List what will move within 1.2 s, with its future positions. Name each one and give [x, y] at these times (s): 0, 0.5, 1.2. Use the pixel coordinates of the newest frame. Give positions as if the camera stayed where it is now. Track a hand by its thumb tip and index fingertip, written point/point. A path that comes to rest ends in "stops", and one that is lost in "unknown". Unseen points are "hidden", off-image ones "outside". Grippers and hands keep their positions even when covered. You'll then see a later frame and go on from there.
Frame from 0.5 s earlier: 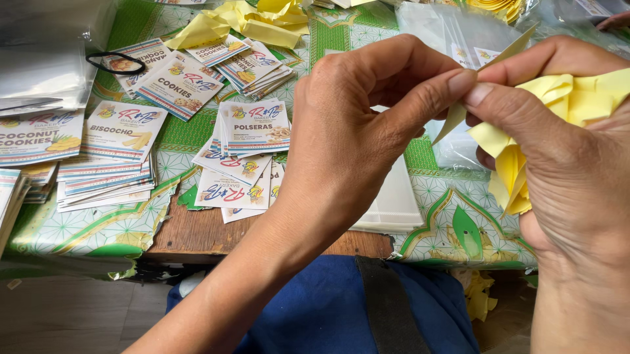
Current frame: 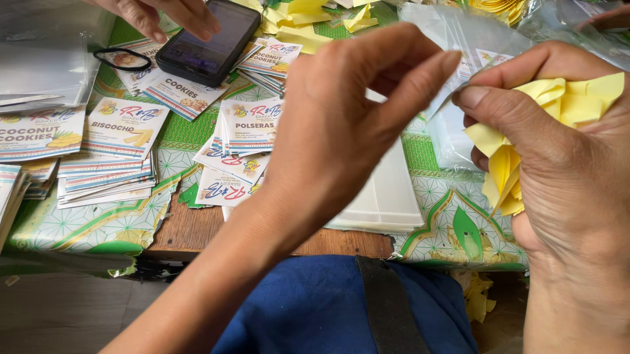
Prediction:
bunch of crumpled yellow backing papers: [537, 113] [534, 118] [523, 126]
left hand: [451, 65]/[434, 74] [467, 81]/[456, 86] [215, 72]/[152, 12]
right hand: [468, 93]/[480, 91] [467, 94]/[475, 91] [462, 101]/[471, 99]

